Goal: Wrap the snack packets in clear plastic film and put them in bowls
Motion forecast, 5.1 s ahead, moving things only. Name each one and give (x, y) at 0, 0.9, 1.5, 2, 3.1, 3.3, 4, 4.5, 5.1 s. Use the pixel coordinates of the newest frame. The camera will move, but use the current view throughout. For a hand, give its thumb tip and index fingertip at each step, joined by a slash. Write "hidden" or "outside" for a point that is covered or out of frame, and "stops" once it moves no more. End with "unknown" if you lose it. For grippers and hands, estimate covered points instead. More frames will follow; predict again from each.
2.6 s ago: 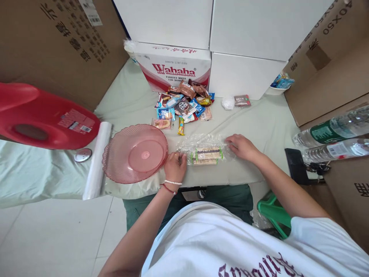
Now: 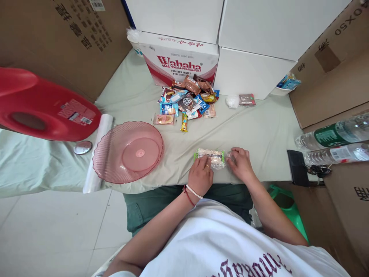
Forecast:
green and yellow cracker packet: (210, 158) (204, 155) (209, 156) (209, 155) (211, 154) (212, 153) (210, 153) (210, 154) (199, 153)
clear plastic film sheet: (218, 158) (215, 155) (217, 157) (223, 156) (213, 154) (213, 153) (212, 153) (215, 154) (199, 153)
left hand: (209, 168)/(214, 158) (207, 160)/(209, 157) (206, 155)/(208, 156) (211, 158)/(208, 154) (213, 157)/(210, 152) (212, 156)/(209, 153) (211, 161)/(211, 155) (210, 168)/(214, 156) (206, 175)/(211, 158)
right hand: (227, 157)/(229, 154) (225, 149)/(227, 151) (226, 157)/(226, 159) (242, 155)/(241, 151) (218, 151)/(216, 153) (220, 154)/(215, 148) (223, 163)/(214, 162) (228, 157)/(229, 157) (205, 151)/(201, 151)

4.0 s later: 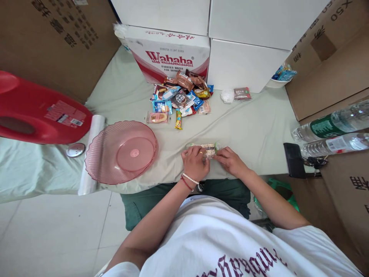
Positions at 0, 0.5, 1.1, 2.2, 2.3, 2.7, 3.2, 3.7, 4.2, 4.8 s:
green and yellow cracker packet: (205, 150) (205, 150) (194, 150) (205, 136) (202, 141) (206, 145) (215, 143) (243, 102) stops
clear plastic film sheet: (208, 150) (210, 150) (194, 150) (205, 136) (202, 141) (206, 145) (215, 143) (243, 102) stops
clear plastic film sheet: (227, 95) (227, 95) (227, 95) (227, 95) (227, 95) (227, 95) (227, 95) (227, 95) (226, 96) (213, 143)
left hand: (207, 158)/(207, 151) (206, 165)/(210, 152) (203, 172)/(207, 155) (189, 154)/(185, 150) (197, 148)/(193, 143) (207, 152)/(199, 144) (207, 150)/(203, 142) (185, 166)/(186, 161) (187, 169)/(192, 167) (203, 146)/(197, 135)
right hand: (219, 159)/(211, 159) (224, 153)/(226, 153) (200, 148)/(197, 149) (209, 136)/(207, 134) (216, 137)/(213, 138) (217, 147)/(214, 139) (223, 142)/(223, 138) (248, 100)/(248, 100) (232, 98)/(229, 99) (220, 147)/(218, 148)

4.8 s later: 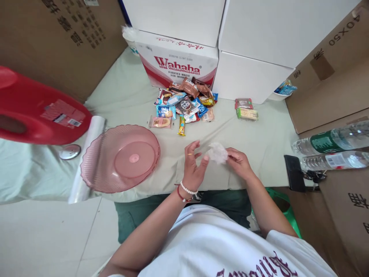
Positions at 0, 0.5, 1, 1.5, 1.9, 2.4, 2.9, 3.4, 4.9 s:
clear plastic film sheet: (217, 153) (213, 160) (209, 167) (221, 166) (213, 163) (212, 167) (210, 165) (216, 161) (217, 149)
left hand: (208, 156)/(201, 144) (196, 182)/(200, 185) (206, 161)/(200, 165) (178, 146)/(179, 151) (212, 161)/(205, 164) (199, 169)/(190, 172) (202, 168)/(201, 167) (209, 157)/(204, 158) (188, 143)/(184, 152)
right hand: (224, 158)/(222, 158) (219, 157)/(219, 153) (209, 171)/(214, 150) (238, 166)/(235, 166) (226, 169)/(222, 169) (230, 162)/(230, 167) (206, 162)/(208, 159) (224, 159)/(227, 160) (246, 153)/(244, 151)

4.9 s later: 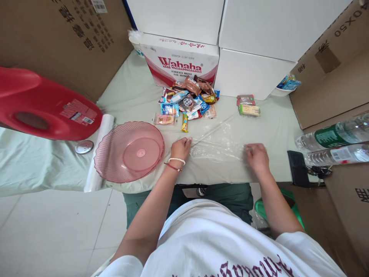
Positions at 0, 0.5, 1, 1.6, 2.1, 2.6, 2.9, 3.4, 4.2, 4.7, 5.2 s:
clear plastic film sheet: (219, 144) (217, 150) (218, 153) (208, 150) (209, 155) (207, 155) (208, 154) (207, 156) (209, 155) (207, 158) (208, 158)
dark brown snack packet: (189, 103) (189, 103) (189, 103) (189, 103) (189, 103) (189, 103) (189, 103) (198, 98) (199, 149) stops
left hand: (191, 139)/(187, 147) (188, 137)/(187, 147) (190, 133)/(185, 132) (201, 151)/(202, 145) (191, 154)/(189, 141) (190, 160)/(187, 146) (189, 161)/(188, 146) (189, 161)/(187, 146) (191, 162)/(184, 146) (191, 162)/(185, 146) (187, 159)/(187, 145)
right hand: (248, 148)/(246, 146) (219, 167)/(215, 166) (200, 178)/(197, 179) (209, 158)/(205, 154) (227, 145)/(224, 136) (216, 147)/(213, 140) (208, 114)/(206, 114) (199, 104)/(199, 100) (205, 154)/(203, 144) (182, 100)/(180, 102) (219, 131)/(216, 132)

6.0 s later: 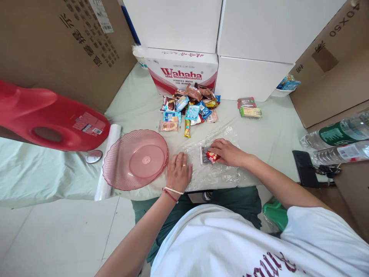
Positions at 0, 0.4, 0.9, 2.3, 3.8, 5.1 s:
clear plastic film sheet: (211, 162) (210, 162) (210, 162) (214, 145) (215, 153) (205, 150)
red snack packet: (213, 156) (207, 155) (212, 154) (215, 152) (211, 151) (202, 150)
left hand: (190, 166)/(187, 152) (191, 160)/(194, 151) (196, 158)/(191, 146) (190, 143)/(188, 141) (195, 146)/(187, 148) (210, 171)/(216, 158)
right hand: (217, 161)/(207, 152) (207, 160)/(203, 149) (213, 160)/(208, 147) (233, 140)/(231, 141) (216, 162)/(204, 155) (205, 149)/(204, 148)

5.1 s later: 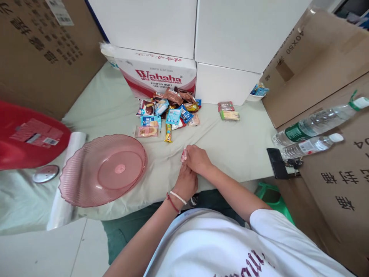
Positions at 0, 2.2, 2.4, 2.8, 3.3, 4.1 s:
clear plastic film sheet: (186, 155) (240, 111) stops
pink translucent bowl: (104, 170) (110, 172) (133, 177) (148, 184) (153, 176) (89, 171)
roll of plastic film: (66, 180) (66, 180) (66, 180) (66, 180) (20, 183) (180, 157)
left hand: (194, 176)/(200, 162) (121, 201)/(130, 195) (137, 207)/(146, 203) (73, 219)/(65, 207) (47, 214)/(37, 222) (170, 185)/(174, 182)
right hand: (187, 153)/(186, 152) (218, 150)/(219, 148) (191, 162)/(192, 159) (179, 175)/(179, 169) (184, 170)/(185, 164) (205, 148)/(199, 156)

